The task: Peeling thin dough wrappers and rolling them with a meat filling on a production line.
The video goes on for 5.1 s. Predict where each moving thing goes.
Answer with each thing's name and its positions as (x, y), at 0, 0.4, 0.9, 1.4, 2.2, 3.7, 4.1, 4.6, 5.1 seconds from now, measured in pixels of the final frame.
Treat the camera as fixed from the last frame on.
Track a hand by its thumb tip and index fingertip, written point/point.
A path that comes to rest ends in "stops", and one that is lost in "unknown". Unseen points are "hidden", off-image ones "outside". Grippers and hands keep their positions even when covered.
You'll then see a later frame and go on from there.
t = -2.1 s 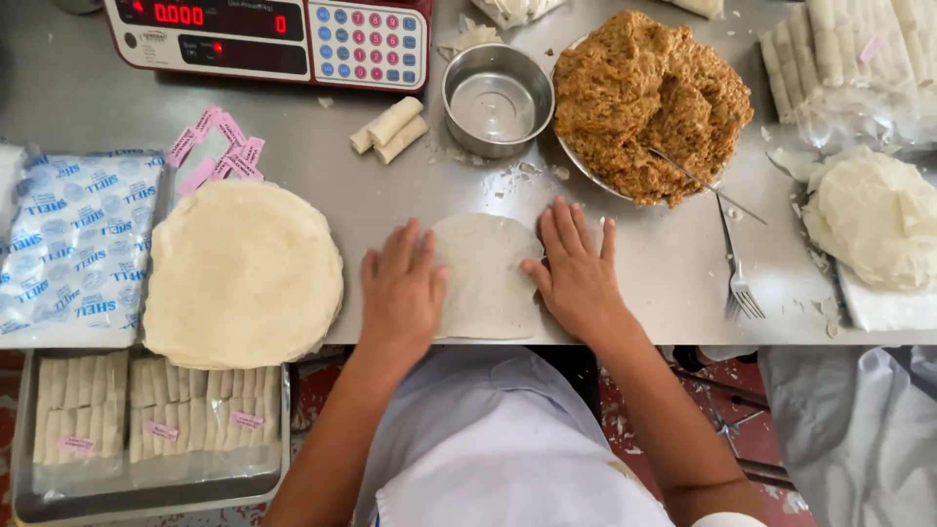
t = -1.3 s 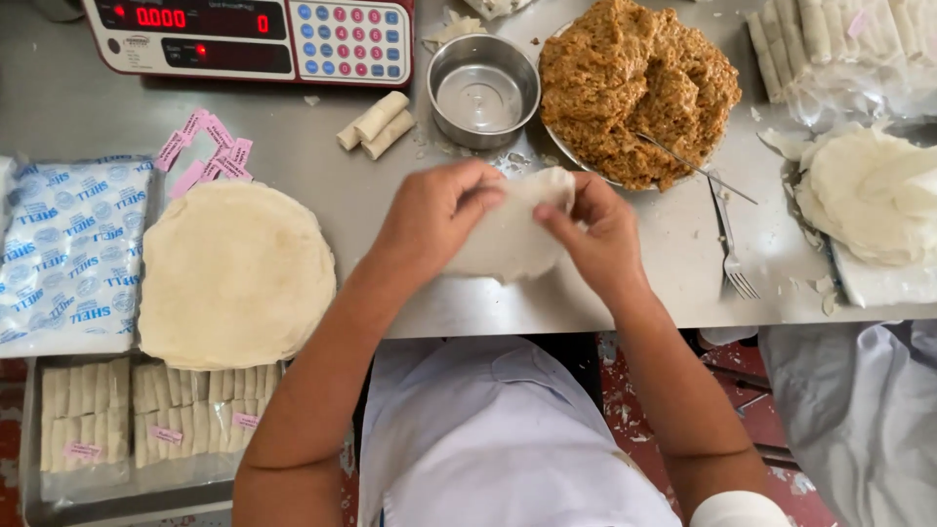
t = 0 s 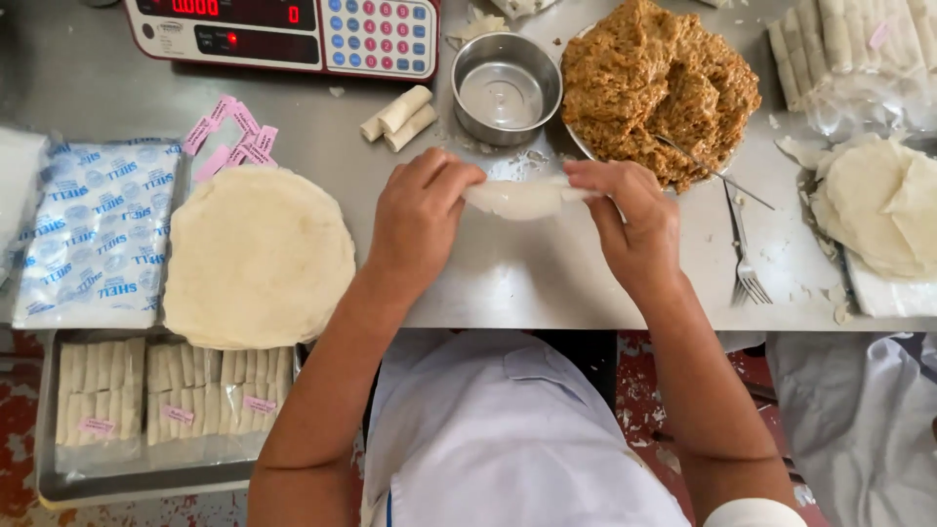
thin dough wrapper / spring roll: (524, 196) (502, 252) stops
metal filling fork: (716, 173) (716, 173) (716, 173) (716, 173) (701, 167) (549, 274) (555, 267) (689, 141) (696, 164)
left hand: (470, 183)/(481, 179) (459, 275)/(472, 266) (493, 313)/(505, 278) (491, 312)/(500, 275) (498, 305)/(509, 270) (514, 313)/(518, 230) (504, 313)/(506, 233) (489, 286)/(495, 301) (503, 294)/(500, 300)
right hand: (580, 189)/(568, 180) (564, 288)/(543, 275) (492, 154)/(504, 111) (491, 267)/(475, 214) (701, 182)/(711, 174) (576, 271)/(559, 272) (596, 262)/(571, 268) (717, 155)/(684, 141) (505, 326)/(519, 267)

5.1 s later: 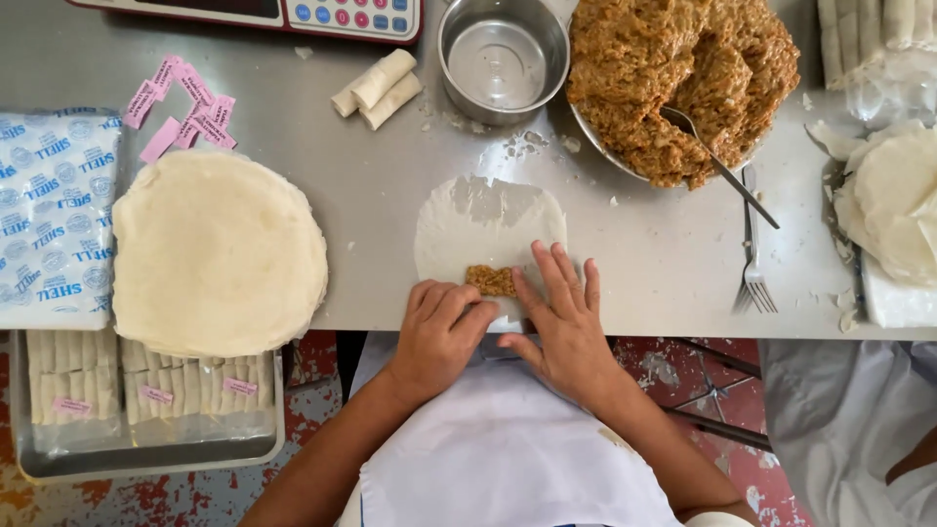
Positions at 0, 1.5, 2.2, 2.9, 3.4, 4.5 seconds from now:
thin dough wrapper / spring roll: (492, 249) (497, 225) (481, 223) (500, 216) (490, 218) (498, 215)
left hand: (493, 306)/(490, 311) (502, 260)/(511, 248) (504, 266)/(509, 250) (506, 266)/(511, 245) (512, 268)/(513, 243) (492, 224)/(493, 230)
right hand: (494, 338)/(513, 273) (547, 268)/(543, 246) (519, 256)/(517, 246) (514, 270)/(499, 257) (510, 239)/(476, 201) (508, 240)/(514, 222)

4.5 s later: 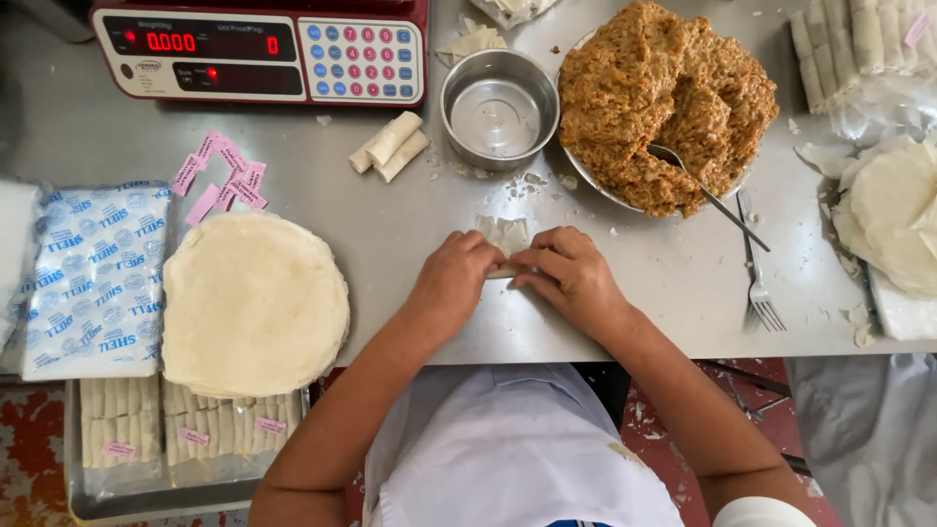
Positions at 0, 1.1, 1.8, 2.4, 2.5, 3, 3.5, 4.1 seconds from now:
thin dough wrapper / spring roll: (502, 252) (506, 237) (506, 220) (519, 247) (502, 238) (409, 166) (408, 177) (408, 177)
left hand: (497, 260)/(499, 265) (485, 221)/(491, 232) (484, 212)/(488, 213) (517, 267)/(513, 214) (507, 245)/(501, 209) (407, 179)/(404, 169) (355, 342)/(320, 306) (170, 380)/(145, 376)
right hand: (512, 274)/(516, 258) (524, 228)/(518, 224) (525, 214)/(521, 208) (518, 256)/(515, 234) (503, 256)/(506, 186) (465, 285)/(478, 228) (448, 302)/(451, 245) (286, 383)/(237, 352)

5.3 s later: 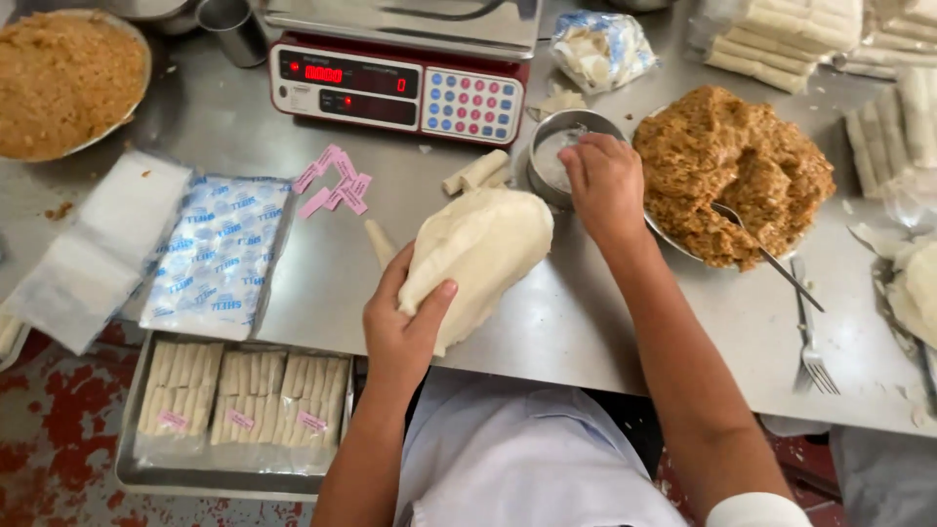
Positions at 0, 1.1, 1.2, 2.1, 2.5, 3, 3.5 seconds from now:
stack of large round dough wrappers: (473, 263) (584, 282) (572, 289) (525, 305) (485, 277) (512, 221) (524, 247)
left hand: (450, 280)/(418, 238) (537, 290)/(533, 247) (536, 299)/(527, 256) (525, 293)/(501, 273) (468, 257)/(447, 249) (500, 228)/(476, 208) (503, 273)/(483, 255)
right hand: (560, 152)/(571, 158) (543, 275)/(530, 209) (564, 255)/(542, 197) (580, 202)/(571, 233) (559, 153)/(582, 174) (585, 208)/(597, 172) (625, 208)/(580, 211)

